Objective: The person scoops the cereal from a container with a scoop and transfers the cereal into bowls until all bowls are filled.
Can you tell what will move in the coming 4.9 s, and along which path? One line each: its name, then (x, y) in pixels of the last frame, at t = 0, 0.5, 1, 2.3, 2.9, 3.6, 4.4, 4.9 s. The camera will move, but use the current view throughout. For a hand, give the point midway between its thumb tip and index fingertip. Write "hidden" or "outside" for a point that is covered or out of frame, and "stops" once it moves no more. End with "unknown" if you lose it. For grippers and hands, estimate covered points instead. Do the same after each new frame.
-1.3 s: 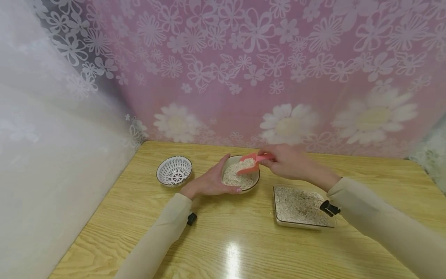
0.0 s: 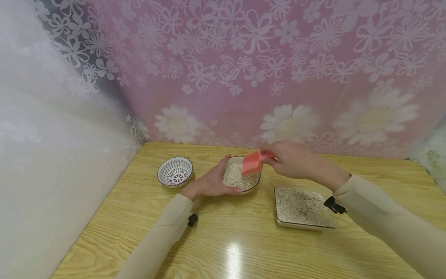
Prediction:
pink plastic scoop: (255, 162) (267, 168) (290, 179) (323, 199) (332, 193) (320, 199) (304, 202) (312, 204)
left hand: (241, 171) (240, 172) (259, 178) (293, 202) stops
right hand: (263, 156) (281, 168) (307, 181) (337, 196) (338, 189) (328, 197) (317, 203) (325, 204)

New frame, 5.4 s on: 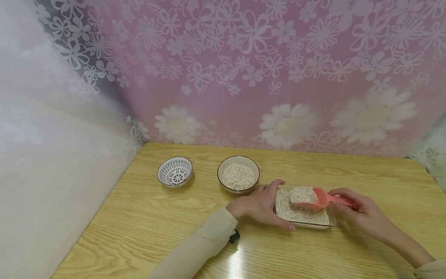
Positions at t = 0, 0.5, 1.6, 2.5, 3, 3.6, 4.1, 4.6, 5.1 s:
pink plastic scoop: (316, 198) (321, 189) (303, 171) (265, 165) (252, 165) (255, 165) (256, 158) (258, 159) (257, 162)
left hand: (294, 202) (295, 202) (256, 163) (240, 170) (240, 169) unknown
right hand: (334, 200) (340, 194) (321, 176) (280, 164) (264, 163) (266, 161) (265, 154) (268, 156) (267, 158)

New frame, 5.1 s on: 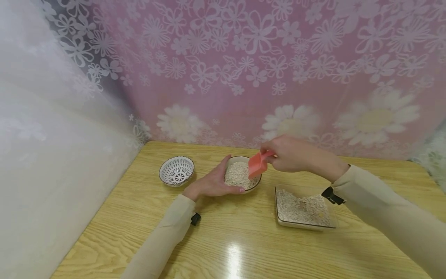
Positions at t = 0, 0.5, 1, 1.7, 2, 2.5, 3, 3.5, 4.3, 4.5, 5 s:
pink plastic scoop: (260, 163) (264, 168) (294, 187) (322, 200) (322, 202) (320, 205) stops
cream bowl with dark rim: (241, 175) (241, 175) (242, 175) (243, 173) (243, 163) (240, 156) stops
black and white patterned bowl: (177, 171) (177, 171) (177, 171) (177, 171) (177, 171) (177, 171) (177, 171) (178, 171) (186, 173) (193, 178) (215, 192)
right hand: (270, 159) (279, 170) (313, 188) (342, 202) (341, 205) (339, 208) (341, 210) (339, 210) stops

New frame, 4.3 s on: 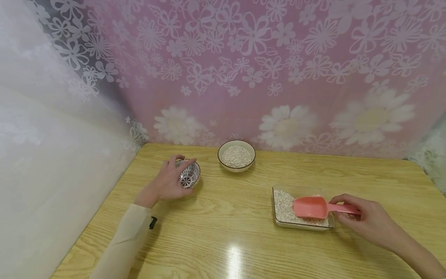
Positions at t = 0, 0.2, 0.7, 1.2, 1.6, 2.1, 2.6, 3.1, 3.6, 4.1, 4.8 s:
pink plastic scoop: (317, 207) (317, 208) (316, 208) (316, 207) (319, 204) (324, 204) (327, 208) (313, 213) (301, 207) (299, 205) (307, 201)
black and white patterned bowl: (183, 174) (191, 179) (213, 193) (227, 197) stops
left hand: (200, 173) (207, 179) (228, 195) (242, 200) (252, 198) (283, 202) (290, 202) stops
right hand: (335, 210) (335, 209) (334, 209) (333, 209) (336, 207) (339, 203) (333, 203) (321, 212) (313, 208) (310, 207) (322, 205)

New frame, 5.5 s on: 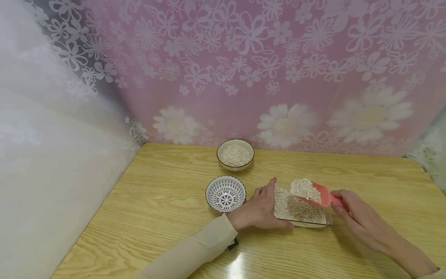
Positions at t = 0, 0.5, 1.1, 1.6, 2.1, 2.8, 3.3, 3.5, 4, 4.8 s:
pink plastic scoop: (316, 193) (317, 190) (307, 187) (285, 185) (257, 185) (240, 188) (239, 185) (239, 184) (247, 186) (296, 182)
left hand: (289, 200) (282, 190) (233, 178) (228, 192) (229, 192) (229, 192) (229, 191) (229, 192) (231, 191) (248, 181)
right hand: (333, 201) (334, 199) (324, 196) (301, 192) (273, 190) (258, 189) (254, 184) (254, 182) (264, 187) (313, 188)

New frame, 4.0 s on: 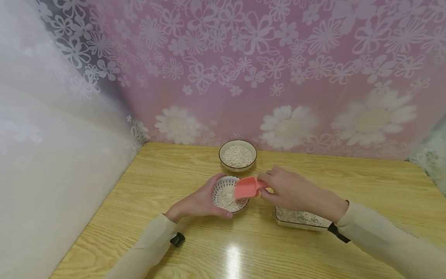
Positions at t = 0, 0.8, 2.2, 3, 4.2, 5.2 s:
pink plastic scoop: (250, 188) (299, 184) (331, 203) (313, 201) (324, 195) (302, 180)
left hand: (234, 192) (251, 183) (298, 201) (297, 201) (297, 202) (256, 189)
right hand: (267, 189) (316, 190) (343, 204) (327, 202) (342, 203) (319, 189)

